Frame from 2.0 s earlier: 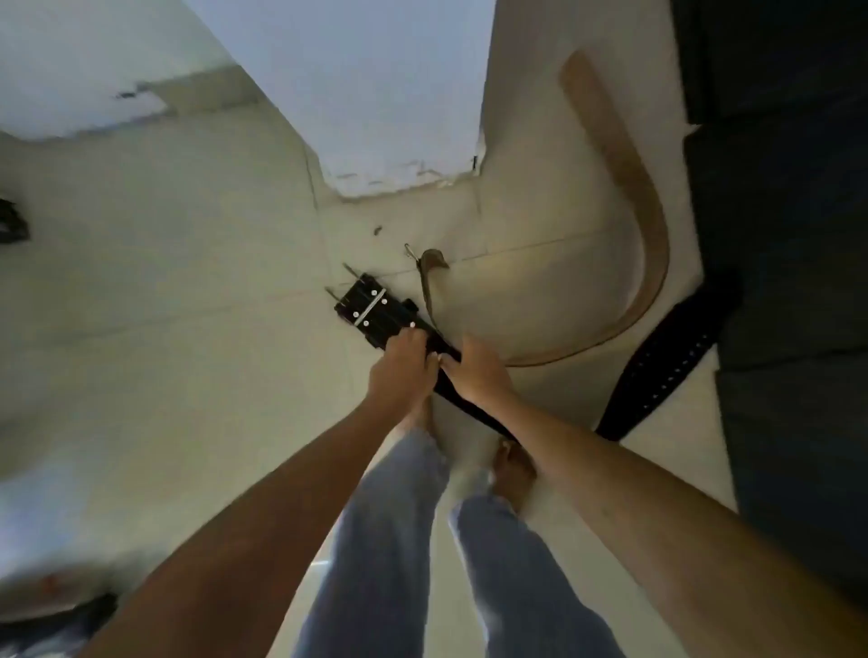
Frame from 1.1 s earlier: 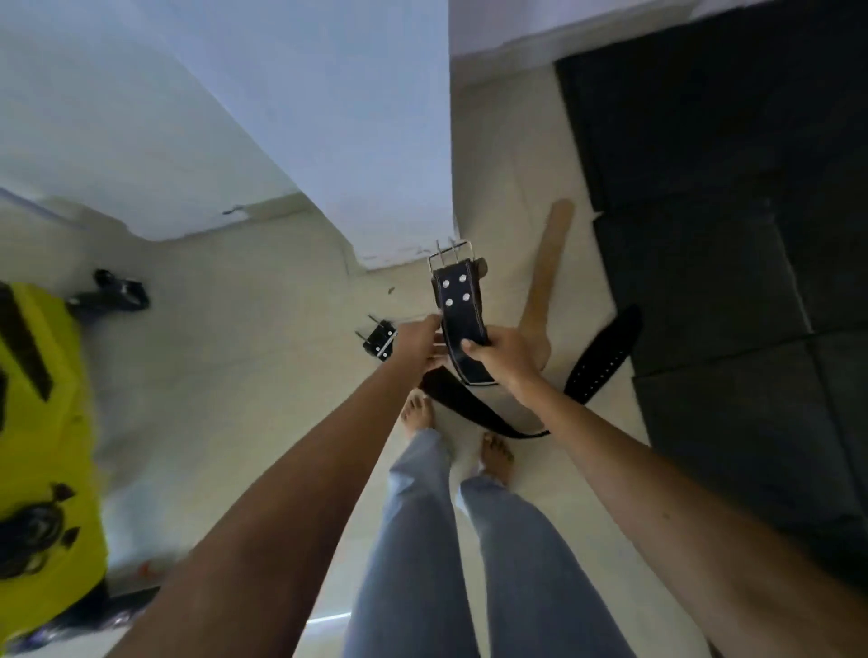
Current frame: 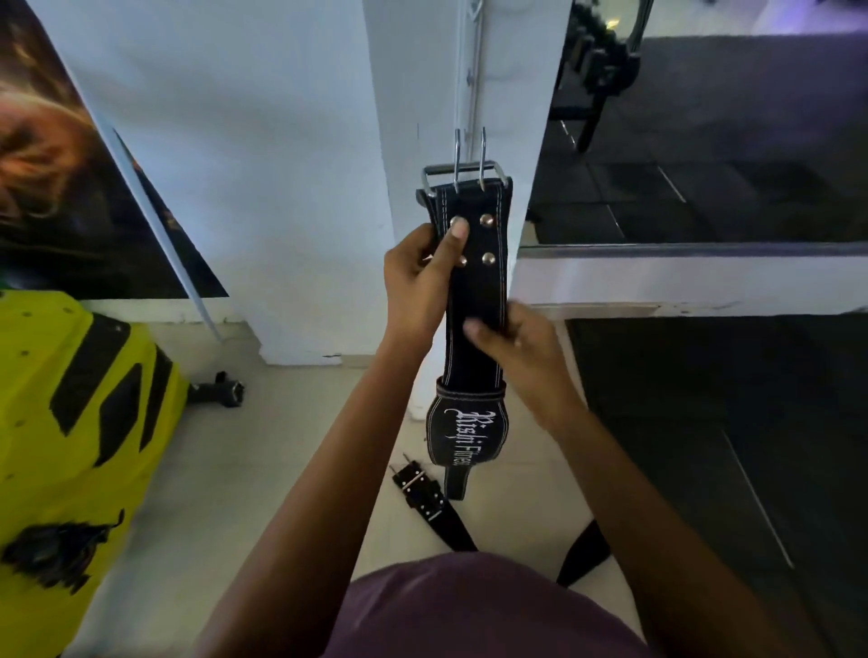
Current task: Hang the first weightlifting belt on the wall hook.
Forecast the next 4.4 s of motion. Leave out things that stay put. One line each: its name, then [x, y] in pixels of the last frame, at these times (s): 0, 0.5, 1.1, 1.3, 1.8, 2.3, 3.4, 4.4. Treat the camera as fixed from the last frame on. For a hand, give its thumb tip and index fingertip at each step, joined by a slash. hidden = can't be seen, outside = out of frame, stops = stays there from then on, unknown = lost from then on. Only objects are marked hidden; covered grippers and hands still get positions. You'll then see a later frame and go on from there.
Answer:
black Rishi Fitness weightlifting belt with tan lining: [468, 404] [447, 413] [431, 429] [438, 420] [459, 403] [462, 427] [508, 403] [468, 15]
left hand: [459, 226]/[457, 258] [456, 232]/[456, 265] [425, 237]/[421, 268] [435, 252]/[439, 257] [452, 351]/[456, 333] [465, 329]/[458, 315] [483, 261]/[461, 237] outside
right hand: [469, 326]/[472, 315] [480, 203]/[484, 229] [438, 329]/[438, 325] [456, 243]/[451, 254] [464, 248]/[458, 254] [487, 276]/[480, 283] [515, 249]/[532, 204] outside

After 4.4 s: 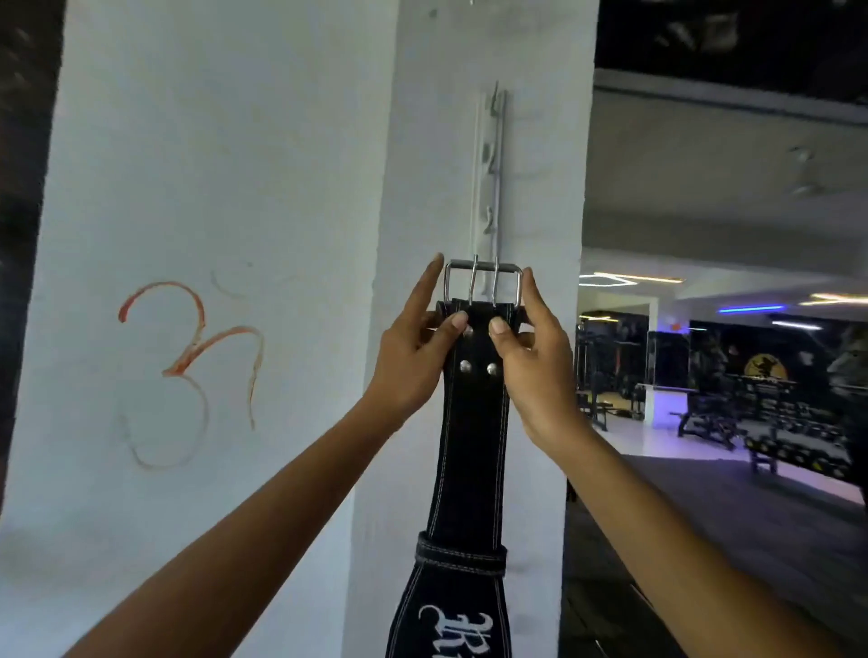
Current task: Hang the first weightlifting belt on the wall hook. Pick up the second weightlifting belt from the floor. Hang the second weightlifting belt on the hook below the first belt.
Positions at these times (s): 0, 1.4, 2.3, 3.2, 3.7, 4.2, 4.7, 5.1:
black Rishi Fitness weightlifting belt with tan lining: [458, 570] [467, 599] outside stops
left hand: [460, 313]/[440, 254] [477, 367]/[465, 336] outside unknown
right hand: [495, 316]/[529, 264] [504, 380]/[520, 354] outside unknown

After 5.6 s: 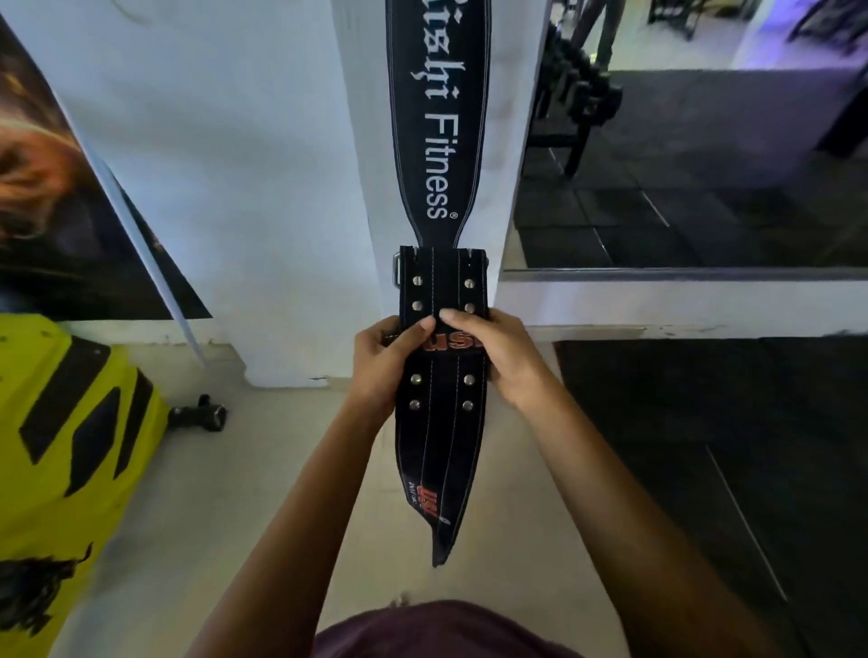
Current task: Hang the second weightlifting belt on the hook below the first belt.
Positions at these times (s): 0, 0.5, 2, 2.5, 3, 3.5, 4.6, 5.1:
black USI weightlifting belt with red logo: [439, 434] [416, 407] [400, 413] [419, 432] [426, 428] [421, 408] outside outside
left hand: [429, 325]/[432, 331] [412, 311]/[414, 315] [407, 315]/[407, 302] [421, 378]/[415, 350] [434, 340]/[434, 306] [401, 315]/[415, 319] outside unknown
right hand: [444, 318]/[443, 314] [433, 333]/[436, 315] [425, 330]/[436, 310] [440, 326]/[452, 309] [447, 334]/[459, 314] [436, 324]/[449, 304] outside unknown

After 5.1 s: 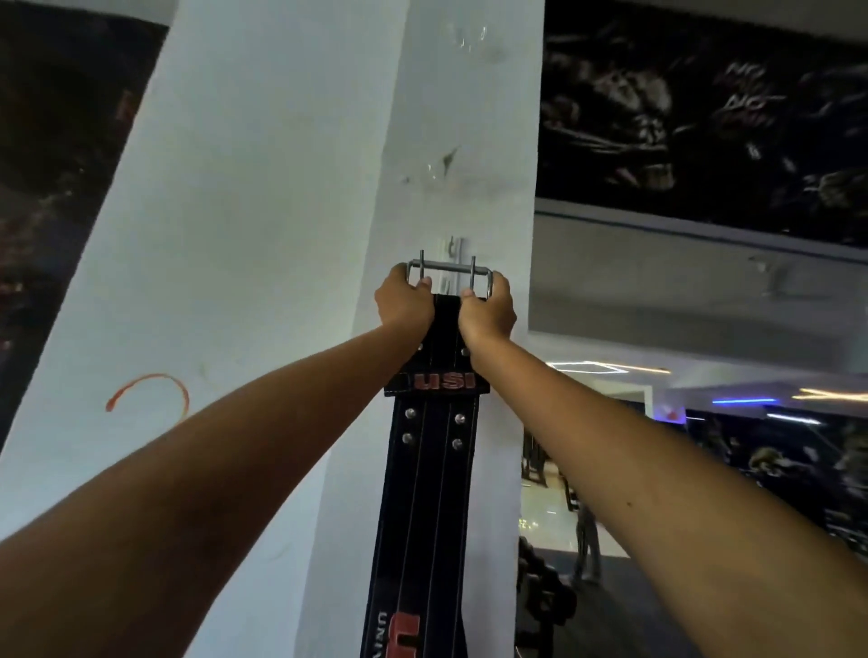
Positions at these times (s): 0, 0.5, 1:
black USI weightlifting belt with red logo: [423, 529] [427, 530] [420, 583]
left hand: [422, 276]/[408, 266] [413, 294]/[404, 290] [412, 348]/[408, 346]
right hand: [472, 287]/[493, 270] [461, 300]/[484, 292] [459, 346]/[479, 329]

